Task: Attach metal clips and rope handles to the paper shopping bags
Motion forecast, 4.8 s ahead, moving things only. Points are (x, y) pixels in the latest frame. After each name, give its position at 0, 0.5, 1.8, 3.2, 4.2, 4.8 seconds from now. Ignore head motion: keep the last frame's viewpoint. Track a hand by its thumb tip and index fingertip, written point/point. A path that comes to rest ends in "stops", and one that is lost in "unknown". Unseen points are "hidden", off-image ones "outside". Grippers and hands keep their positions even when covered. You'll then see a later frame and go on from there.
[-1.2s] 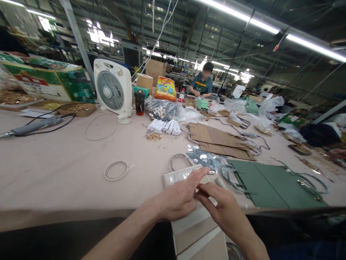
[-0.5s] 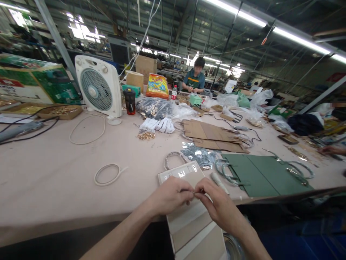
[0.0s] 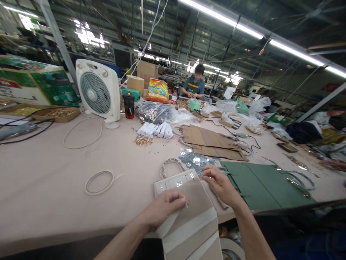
beige bag with handles: (189, 220) (189, 211) (187, 235) (187, 214) (172, 224) (172, 224)
white strip of tape backing: (169, 222) (167, 220) hidden (173, 220) hidden (150, 228)
left hand: (188, 201)/(188, 206) (186, 197)/(183, 204) (182, 216)/(189, 191) (179, 211)/(182, 217) (172, 208)/(179, 196) (164, 214)/(162, 219)
right hand: (205, 178)/(204, 180) (192, 174)/(193, 178) (185, 215)/(178, 213) (177, 180)/(175, 174) (177, 210)/(171, 211) (174, 213)/(171, 216)

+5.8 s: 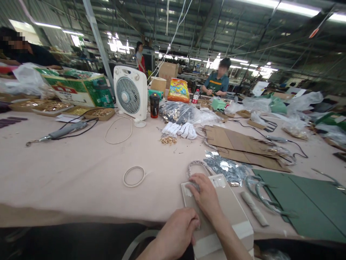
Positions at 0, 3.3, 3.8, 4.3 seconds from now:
brown bag with handles: (238, 142) hidden (247, 138) (263, 166)

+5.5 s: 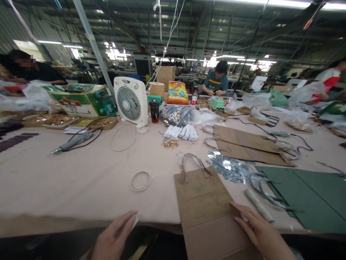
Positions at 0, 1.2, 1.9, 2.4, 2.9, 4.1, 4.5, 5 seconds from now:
white strip of tape backing: (135, 222) hidden hidden hidden (120, 221) stops
brown bag with handles: (211, 222) (203, 206) (229, 231) stops
gold metal lock clasp: hidden hidden hidden hidden hidden (198, 169) (228, 198) (247, 213)
right hand: (237, 219)/(231, 204) (205, 187)/(201, 179) (165, 145)/(167, 139) (162, 153)/(158, 150) (170, 171)/(167, 163) (220, 182)/(218, 176) (236, 204)/(235, 201) (253, 217)/(253, 221)

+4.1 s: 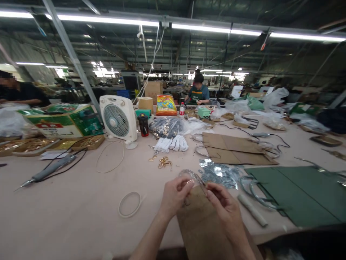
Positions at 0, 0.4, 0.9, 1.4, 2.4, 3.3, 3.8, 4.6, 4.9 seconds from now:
brown bag with handles: (205, 235) (205, 235) (205, 235) (205, 235) (205, 235) (212, 242) (212, 235) stops
gold metal lock clasp: (189, 182) (216, 209) (230, 223) (233, 232) outside (202, 191) (204, 190) (202, 191) hidden
left hand: (192, 182)/(192, 181) (220, 215)/(223, 204) (241, 237)/(239, 220) (241, 244)/(243, 225) outside (188, 197)/(183, 188) (191, 192)/(198, 191) (189, 190)/(201, 192) (189, 191)/(200, 192)
right hand: (210, 193)/(208, 187) (226, 215)/(224, 212) (240, 228)/(241, 232) (245, 234)/(240, 229) outside/(238, 250) (204, 195)/(202, 190) (206, 193)/(204, 189) (208, 195)/(202, 190) (209, 195)/(200, 190)

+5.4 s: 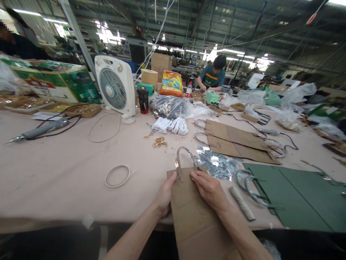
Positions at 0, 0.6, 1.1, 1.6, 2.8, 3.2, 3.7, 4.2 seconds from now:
brown bag with handles: (199, 225) (200, 225) (203, 224) (192, 199) (205, 214) (204, 218) (205, 221) (202, 221)
long gold metal clip: hidden hidden hidden (197, 150) (223, 150) (219, 161) (215, 173) (227, 171)
left hand: (178, 173)/(190, 175) (178, 173)/(189, 175) (179, 176)/(188, 175) (172, 170)/(189, 173) (186, 180)/(169, 162) (205, 171)/(210, 170) (214, 169)/(216, 166) (212, 158)/(210, 162)
right hand: (196, 180)/(189, 175) (199, 184)/(187, 175) (201, 197)/(188, 177) (197, 146)/(195, 144) (225, 150)/(220, 147) (221, 179)/(219, 178) (218, 176)/(213, 180) (213, 172)/(212, 169)

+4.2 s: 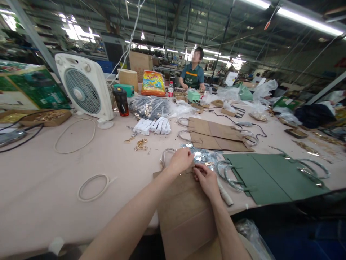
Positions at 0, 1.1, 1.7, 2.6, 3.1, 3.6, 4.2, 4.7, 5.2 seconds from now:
brown bag with handles: (185, 217) (185, 213) (183, 211) (179, 189) (185, 204) (184, 223) (190, 224) (201, 220) (202, 218)
long gold metal clip: (207, 165) (205, 161) (202, 163) (187, 172) stops
small gold metal fitting: hidden hidden hidden hidden (148, 145) (188, 169) (191, 179) (189, 177) (186, 176)
left hand: (193, 155)/(191, 158) (188, 164)/(185, 166) (185, 167)/(183, 166) (169, 189)/(172, 183) (166, 188)/(172, 178) (162, 187)/(159, 183) (165, 175)/(162, 182) (177, 172)/(180, 170) (176, 174)/(180, 170)
right hand: (194, 168)/(194, 165) (195, 167)/(192, 163) (191, 170)/(188, 166) (143, 149)/(144, 144) (145, 149)/(145, 144) (187, 172)/(190, 166) (188, 183)/(191, 177) (191, 182)/(192, 176) (186, 180)/(186, 176)

